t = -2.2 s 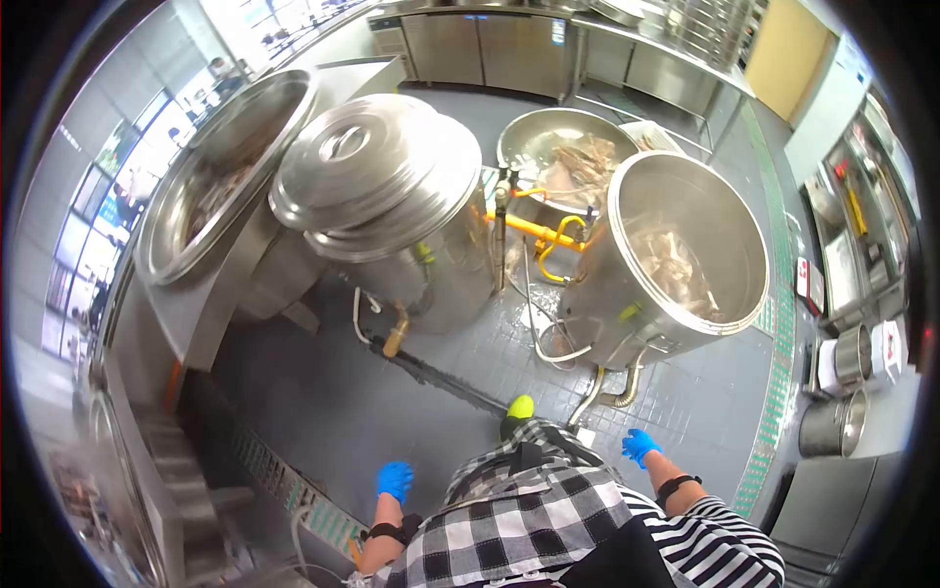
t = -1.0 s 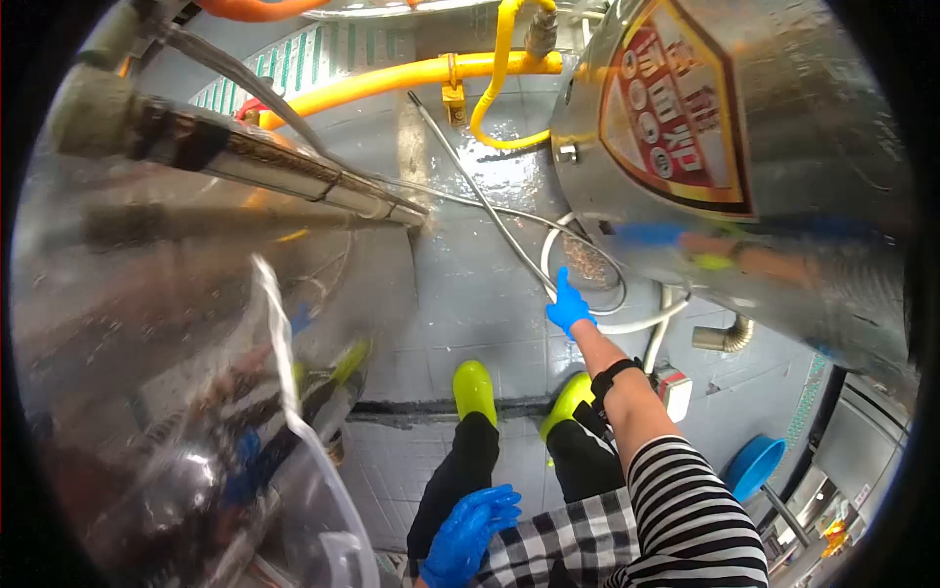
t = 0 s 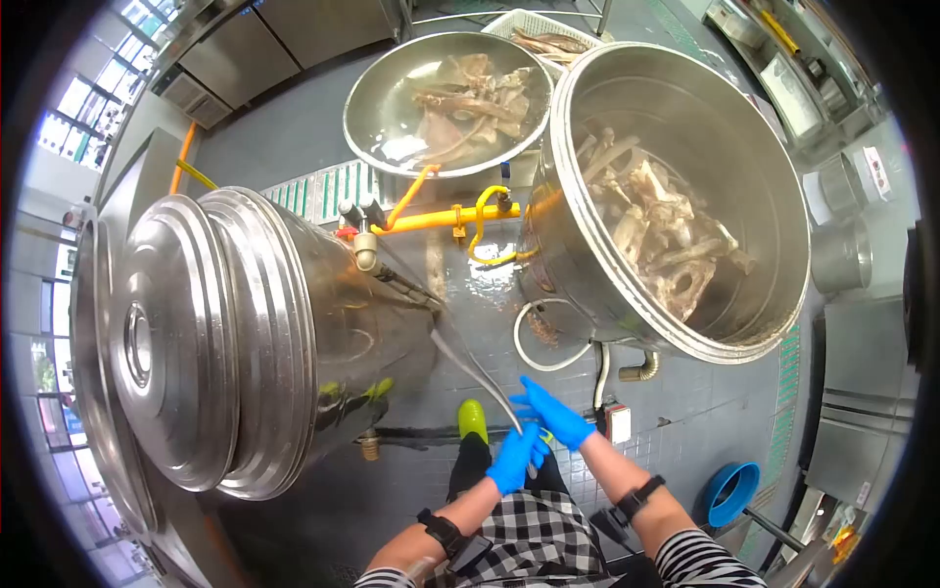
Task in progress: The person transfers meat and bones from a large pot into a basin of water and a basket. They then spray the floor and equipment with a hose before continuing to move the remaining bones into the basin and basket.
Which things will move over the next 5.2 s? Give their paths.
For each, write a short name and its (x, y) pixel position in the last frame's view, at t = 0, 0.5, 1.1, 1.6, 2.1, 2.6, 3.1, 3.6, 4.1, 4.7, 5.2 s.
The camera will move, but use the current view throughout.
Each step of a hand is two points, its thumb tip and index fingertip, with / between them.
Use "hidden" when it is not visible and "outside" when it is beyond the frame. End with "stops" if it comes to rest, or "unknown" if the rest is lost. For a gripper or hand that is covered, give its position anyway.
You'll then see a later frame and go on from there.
metal hose with spray nozzle: (466, 366) (557, 340) (580, 445) (558, 449) (549, 445) (541, 440) (517, 394) (495, 364) (484, 358) (558, 379) (580, 386)
metal faucet lever: (350, 212) (350, 212) (345, 206) (338, 199) (338, 194) (351, 210) (351, 210) (351, 210) (351, 210) (351, 210) hidden
left hand: (534, 426)/(544, 435) (509, 418)/(506, 416) (339, 206)/(344, 196) (339, 204)/(341, 199) (341, 205)/(334, 204) (490, 355)/(495, 334) (522, 431)/(520, 418) (515, 408)/(514, 394) (523, 424)/(525, 412) (542, 422)/(547, 412) (540, 423)/(545, 413)
right hand: (530, 397)/(523, 384) (563, 361)/(557, 357) (571, 464)/(568, 460) (554, 465)/(551, 463) (549, 456)/(547, 458) (542, 453)/(540, 454) (511, 408)/(512, 410) (488, 366)/(488, 371) (487, 366)/(487, 371) (552, 386)/(547, 389) (572, 390)/(568, 393)

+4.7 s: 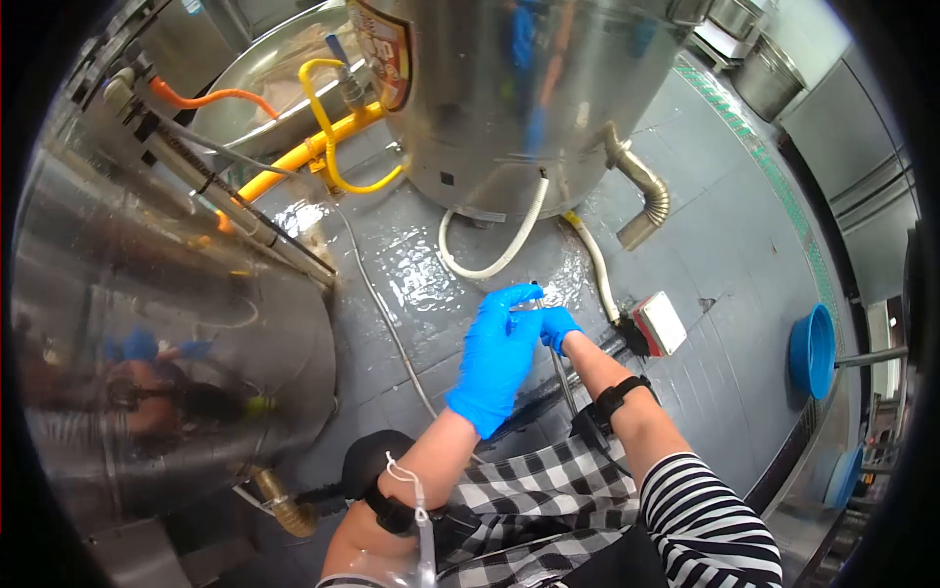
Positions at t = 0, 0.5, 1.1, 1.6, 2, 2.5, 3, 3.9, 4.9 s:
metal hose with spray nozzle: (538, 295) (575, 289) (588, 292) (598, 289) (668, 280) (726, 258) (722, 263) (687, 305) (528, 279)
left hand: (536, 317)/(534, 292) (534, 323)/(533, 299) (541, 320)/(539, 297) (544, 321)/(544, 298) (548, 315)/(547, 296) (547, 315)/(544, 294) (548, 315)/(545, 295) (544, 315)/(544, 296) (524, 386)/(519, 351)
right hand: (535, 312)/(530, 319) (568, 303)/(564, 308) (574, 305)/(567, 310) (584, 300)/(580, 305) (655, 297)/(653, 297) (730, 273)/(717, 275) (726, 277)/(713, 281) (690, 318)/(682, 327) (527, 300)/(532, 302)

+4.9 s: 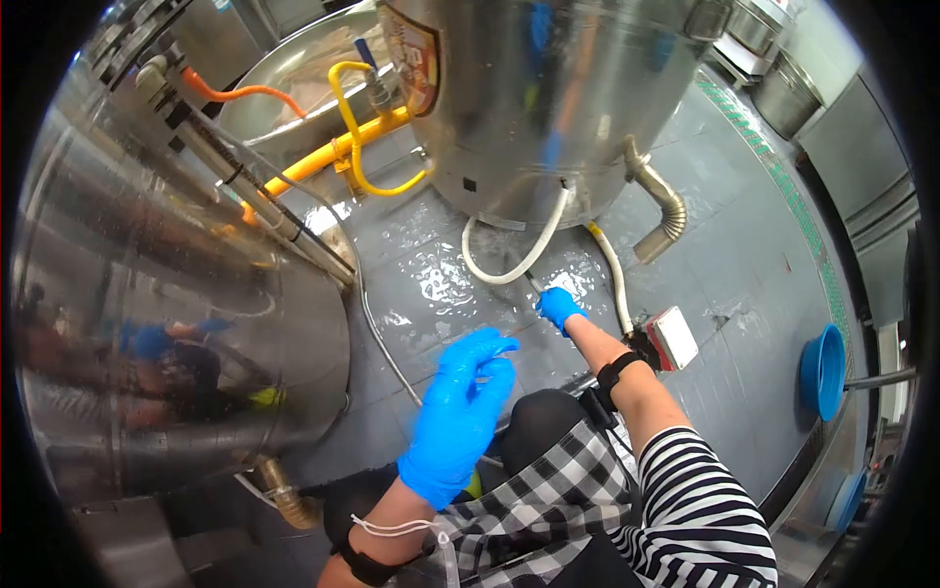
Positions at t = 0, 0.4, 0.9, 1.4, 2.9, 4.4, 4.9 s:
metal hose with spray nozzle: (536, 285) (474, 284) (461, 285) (469, 283) outside hidden hidden
metal faucet lever: hidden hidden hidden hidden hidden (125, 38) (147, 55)
left hand: (504, 374)/(503, 342) (487, 371)/(482, 336) (489, 354)/(486, 321) (501, 359)/(502, 326) unknown
right hand: (534, 306)/(539, 307) (469, 308)/(475, 315) (455, 311)/(452, 313) (467, 311)/(464, 312) outside unknown

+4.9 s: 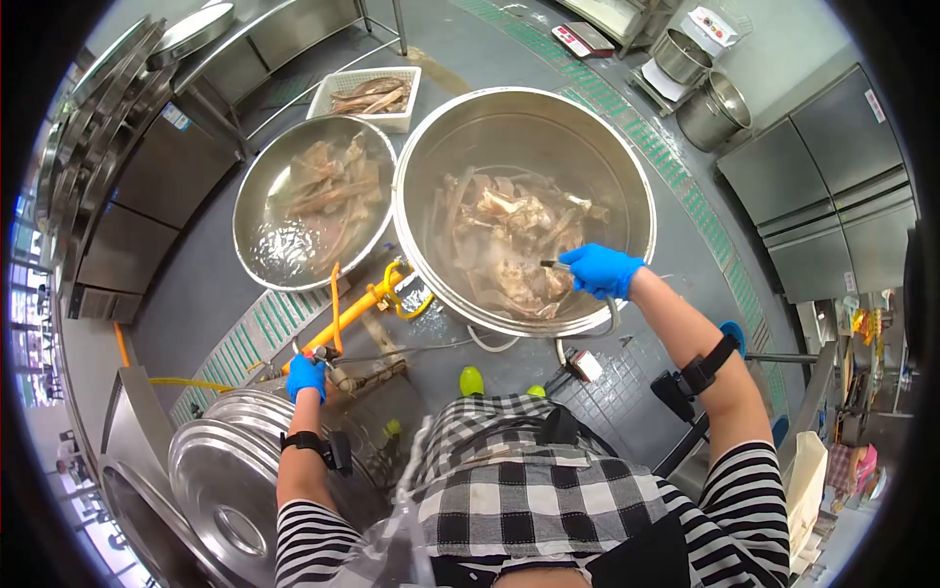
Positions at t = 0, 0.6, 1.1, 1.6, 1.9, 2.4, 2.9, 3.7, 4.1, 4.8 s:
metal hose with spray nozzle: (560, 266) (507, 262) (504, 268) (547, 276) (580, 275) (591, 224) (589, 220) (592, 206) (578, 182) (560, 188)
right hand: (574, 272)/(556, 266) (517, 274)/(512, 278) (513, 277)/(512, 286) (557, 290)/(566, 294) (582, 278)/(590, 287) (598, 235)/(591, 235) (590, 237)/(592, 241) (594, 218)/(597, 225) (583, 193)/(587, 202) (570, 195)/(569, 201)

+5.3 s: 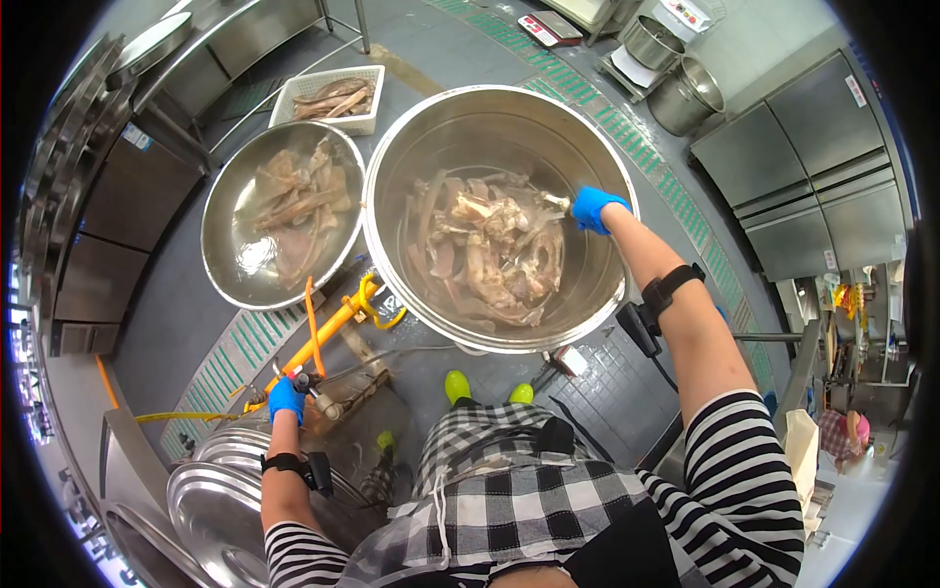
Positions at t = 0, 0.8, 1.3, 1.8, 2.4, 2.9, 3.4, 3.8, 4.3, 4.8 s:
metal hose with spray nozzle: (570, 210) (558, 241) (537, 227) (482, 230) (478, 233) (509, 265) (548, 261) (538, 238) (529, 194) (526, 196)
right hand: (579, 224)/(584, 222) (568, 249)/(570, 259) (548, 246)/(544, 243) (484, 253)/(482, 248) (483, 270)/(485, 263) (517, 291)/(522, 295) (553, 284)/(558, 279) (551, 265)/(553, 265) (536, 206)/(534, 217) (531, 214)/(528, 221)

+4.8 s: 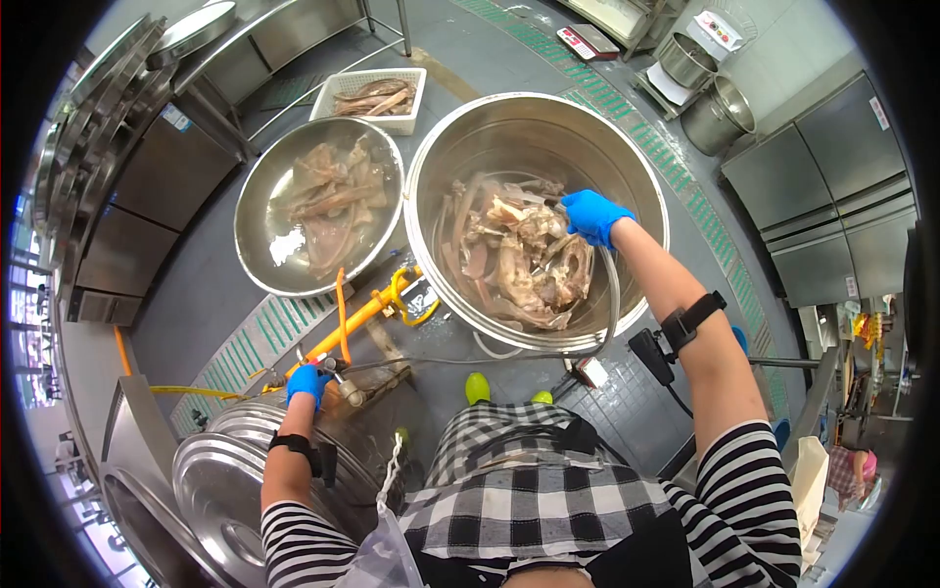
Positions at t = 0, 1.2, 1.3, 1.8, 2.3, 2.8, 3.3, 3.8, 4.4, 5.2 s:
metal hose with spray nozzle: (560, 204) (424, 332) (381, 340) (546, 350) (546, 350) (546, 350) (546, 350) hidden hidden hidden
metal faucet lever: (301, 359) (316, 365) (321, 371) (321, 371) (321, 371) (321, 371) hidden hidden hidden hidden
left hand: (330, 379)/(319, 375) (328, 373)/(319, 363) (319, 366)/(310, 355) (533, 344)/(519, 321) (609, 327)/(589, 300) (604, 325)/(590, 302) (612, 292)/(595, 278) (654, 221)/(643, 223) (642, 204)/(640, 208) (624, 182)/(624, 187)
right hand: (567, 217)/(564, 224) (460, 388)/(441, 338) (434, 390)/(415, 346) (654, 413)/(650, 397) (685, 527)/(684, 525) (736, 381)/(730, 370) (743, 283)/(737, 281) (705, 154)/(700, 156) (613, 88)/(601, 91) (534, 138)/(526, 154)

